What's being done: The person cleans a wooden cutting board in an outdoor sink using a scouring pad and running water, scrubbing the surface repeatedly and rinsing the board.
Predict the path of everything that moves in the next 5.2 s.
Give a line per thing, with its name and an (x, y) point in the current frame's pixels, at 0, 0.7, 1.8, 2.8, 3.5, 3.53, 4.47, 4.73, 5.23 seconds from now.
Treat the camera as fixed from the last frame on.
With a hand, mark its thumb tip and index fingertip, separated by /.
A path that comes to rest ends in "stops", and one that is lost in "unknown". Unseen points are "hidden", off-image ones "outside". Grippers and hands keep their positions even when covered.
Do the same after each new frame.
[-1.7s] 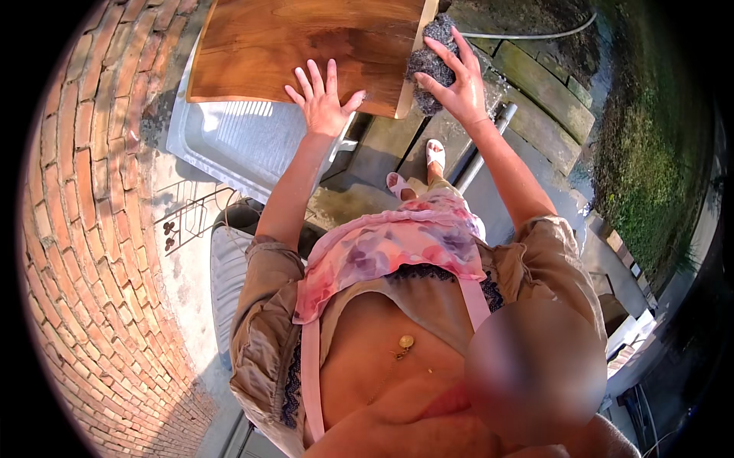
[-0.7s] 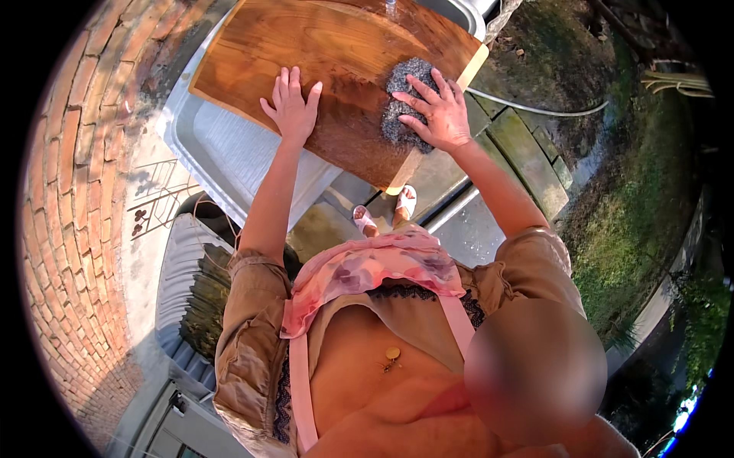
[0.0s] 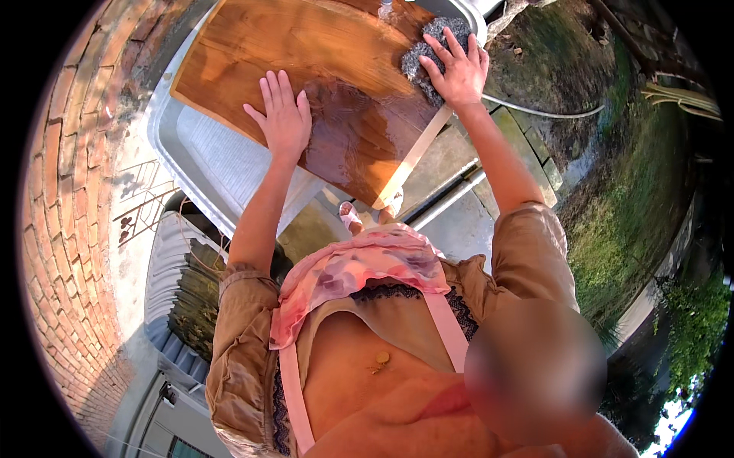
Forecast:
gray steel wool scouring pad: (434, 57) (356, 41) (338, 43) outside (251, 38) (262, 32) (205, 74) (231, 99) (257, 112)
right hand: (423, 59)/(427, 37) (340, 45)/(348, 22) (321, 63)/(325, 32) outside (254, 49)/(241, 37) (263, 37)/(250, 24) (210, 88)/(197, 77) (232, 114)/(219, 108) (259, 130)/(244, 119)

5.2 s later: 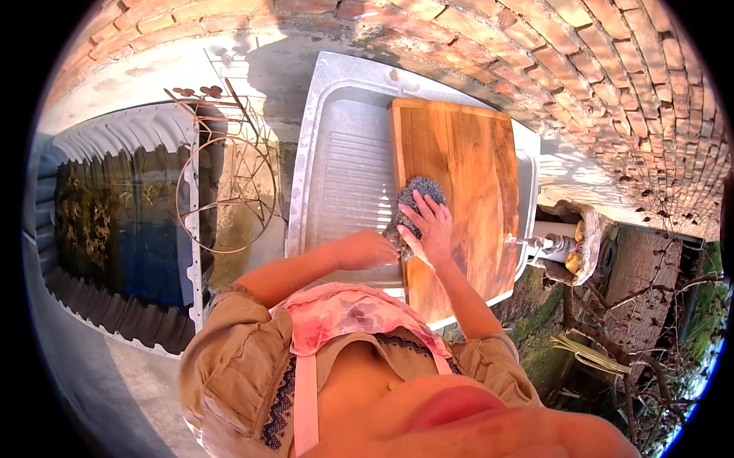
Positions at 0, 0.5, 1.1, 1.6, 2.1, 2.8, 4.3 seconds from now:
gray steel wool scouring pad: (417, 210) (408, 187) (469, 280) (472, 281) (462, 251) (499, 157) (459, 191)
left hand: (386, 261)/(394, 260) (388, 206)/(397, 201) (430, 198)/(437, 169) (443, 188)/(447, 152) (439, 185)/(447, 154) (443, 193)/(445, 155) (375, 176)/(363, 155)
right hand: (401, 218)/(402, 198) (388, 202)/(392, 176) (458, 277)/(473, 263) (458, 276)/(476, 261) (449, 251)/(463, 231) (491, 152)/(504, 141) (442, 189)/(447, 170)

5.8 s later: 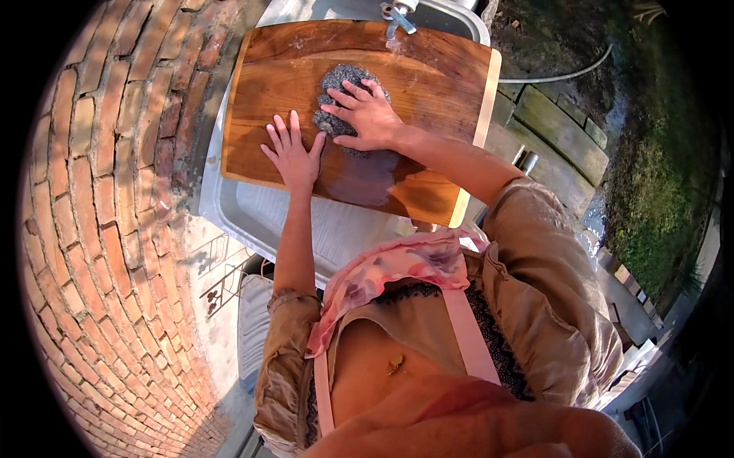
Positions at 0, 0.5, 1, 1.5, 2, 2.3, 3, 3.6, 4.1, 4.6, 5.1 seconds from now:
gray steel wool scouring pad: (350, 106) (365, 120) (365, 120) (365, 120) (365, 120) (365, 120) (433, 113) (406, 87) (349, 92) (337, 97) (321, 128)
left hand: (323, 133)/(293, 112) (322, 130)/(295, 110) (324, 128)/(296, 109) (325, 127)/(298, 107) (325, 126)/(298, 107) (323, 125)/(296, 107) (310, 130)/(296, 113) (317, 127)/(282, 117) (300, 137)/(268, 128) (298, 129)/(255, 134) (289, 173)/(260, 181)
right hand: (339, 125)/(329, 97) (408, 24)/(390, 30) outside/(438, 9) (446, 19)/(436, 28) (450, 16)/(438, 24) outside (416, 126)/(406, 94) (393, 99)/(383, 65) (343, 103)/(321, 83) (337, 109)/(314, 93) (319, 141)/(302, 136)

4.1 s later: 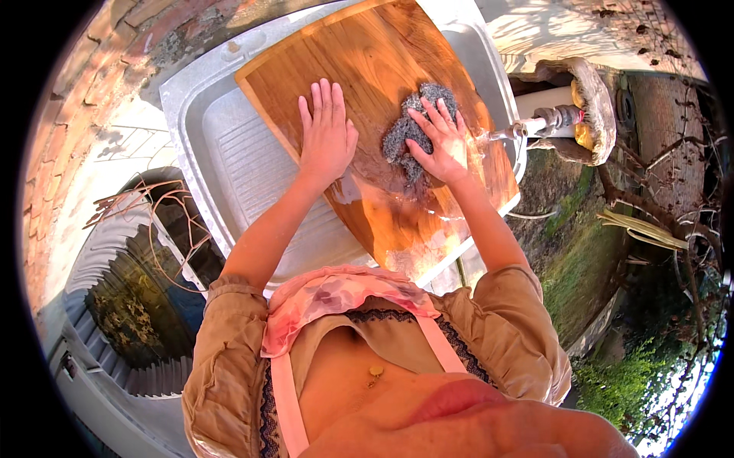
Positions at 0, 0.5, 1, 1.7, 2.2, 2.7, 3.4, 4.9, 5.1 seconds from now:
gray steel wool scouring pad: (420, 129) (409, 123) (372, 131) (465, 199) (471, 199) (491, 202) (400, 275) (488, 291) (487, 285)
left hand: (349, 120)/(335, 83) (367, 118)/(328, 78) (310, 143)/(272, 120) (340, 147)/(342, 117) (377, 156)/(361, 104) unknown
right hand: (405, 130)/(408, 98) (396, 129)/(395, 99) (357, 139)/(346, 119) (446, 199)/(457, 177) (455, 199)/(469, 179) (484, 202)/(498, 192) (382, 283)/(401, 273) (488, 290)/(499, 284) (488, 284)/(499, 276)

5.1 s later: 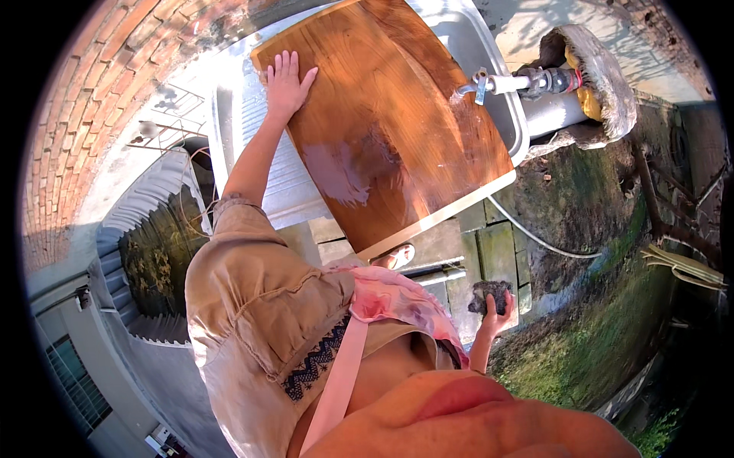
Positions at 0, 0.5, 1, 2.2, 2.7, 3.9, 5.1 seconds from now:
gray steel wool scouring pad: (490, 298) (498, 273) (497, 268) (494, 331) (486, 254) (477, 296) (469, 277)
left hand: (322, 71)/(300, 50) (388, 81)/(380, 58) (449, 187)/(456, 148) (417, 87)/(416, 59) (434, 140)/(436, 106) (407, 186)/(405, 146) (389, 206)/(398, 171)
right hand: (491, 296)/(506, 291) (500, 274)/(517, 267) (497, 265)/(514, 257) (492, 327)/(508, 324) (493, 272)/(506, 258) (478, 296)/(493, 286) (482, 296)/(492, 282)

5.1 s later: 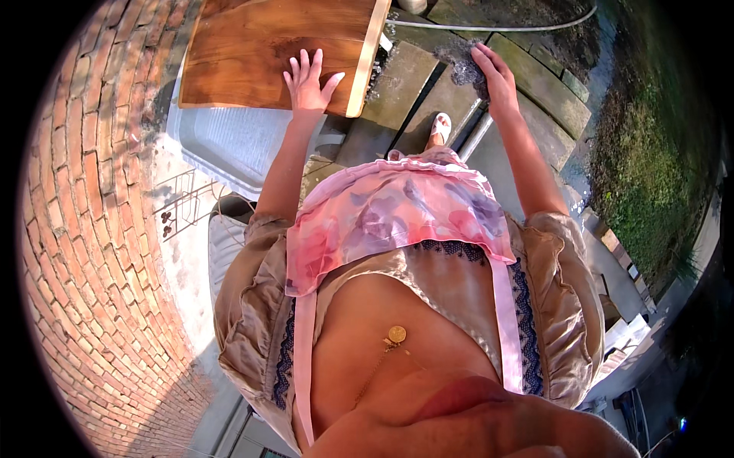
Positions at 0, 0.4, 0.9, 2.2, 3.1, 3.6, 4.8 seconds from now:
gray steel wool scouring pad: (467, 66) (293, 14) outside outside outside (331, 31) (312, 13)
left hand: (340, 75)/(319, 51) (311, 56)/(296, 45) (302, 4)/(298, 4) (298, 13)/(309, 5) outside (364, 50)/(353, 19) (349, 10)/outside
right hand: (473, 55)/(476, 45) (487, 102)/(484, 89) (525, 182)/(526, 175) (495, 191)/(496, 184) (495, 192)/(496, 185) (502, 167)/(504, 160) (513, 135)/(511, 128)

